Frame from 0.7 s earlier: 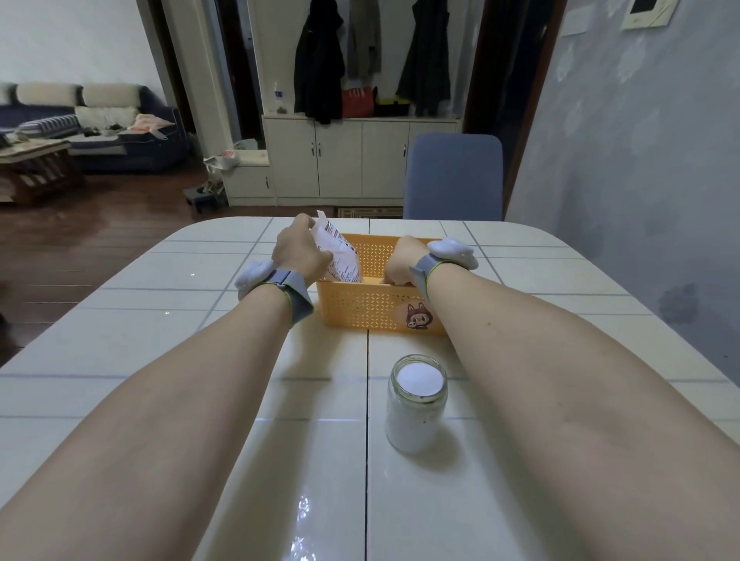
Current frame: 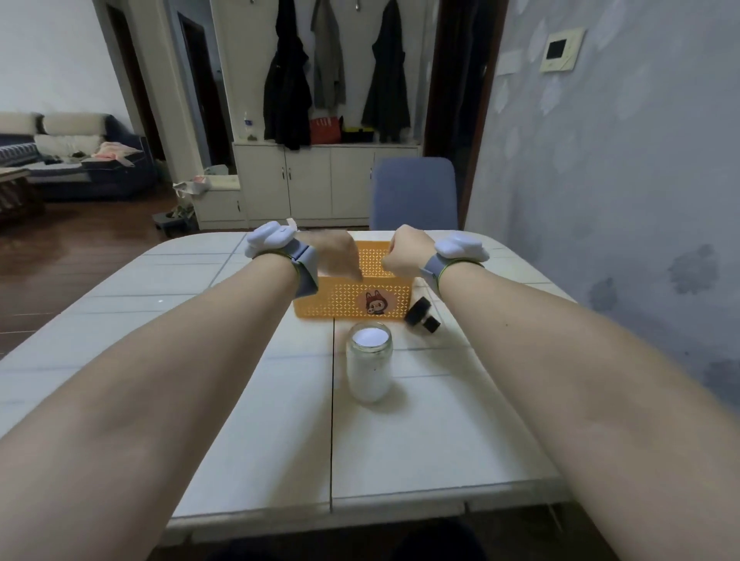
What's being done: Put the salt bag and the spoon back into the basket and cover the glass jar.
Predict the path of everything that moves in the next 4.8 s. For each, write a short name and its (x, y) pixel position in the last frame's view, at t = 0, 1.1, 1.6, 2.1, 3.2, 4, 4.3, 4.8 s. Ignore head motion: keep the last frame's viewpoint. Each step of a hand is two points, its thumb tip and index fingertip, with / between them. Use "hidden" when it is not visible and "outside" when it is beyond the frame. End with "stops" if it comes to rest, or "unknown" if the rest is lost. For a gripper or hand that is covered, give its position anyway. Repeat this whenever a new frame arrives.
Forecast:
glass jar of salt: (370, 363) (370, 363) (381, 355) (385, 352) stops
black jar lid: (422, 315) (416, 315) (389, 304) (382, 313) (383, 313) (384, 312) stops
left hand: (364, 279)/(351, 270) (343, 384)/(364, 343) (387, 364)/(377, 335) (394, 359)/(387, 329) (393, 360)/(392, 331) (394, 360)/(392, 328) (402, 369)/(396, 334) (394, 363)/(390, 342)
right hand: (393, 260)/(394, 265) (399, 342)/(412, 323) (366, 333)/(383, 298) (381, 343)/(374, 305) (385, 342)/(377, 313) (371, 342)/(375, 316) (368, 343)/(377, 316) (354, 329)/(371, 312)

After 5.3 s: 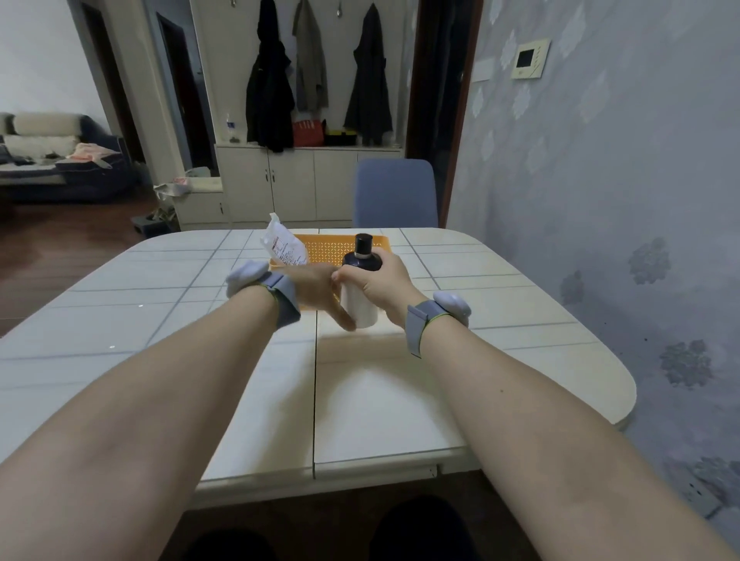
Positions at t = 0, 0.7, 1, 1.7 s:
glass jar of salt: (360, 300) (360, 241) (362, 259) (366, 260)
black jar lid: (362, 256) (362, 207) (361, 230) (361, 230)
left hand: (355, 327)/(353, 298) (330, 222)/(336, 213) (337, 243)/(337, 241) (335, 243)/(331, 243)
right hand: (335, 275)/(351, 262) (340, 219)/(360, 216) (345, 244)/(366, 234) (360, 243)/(365, 235)

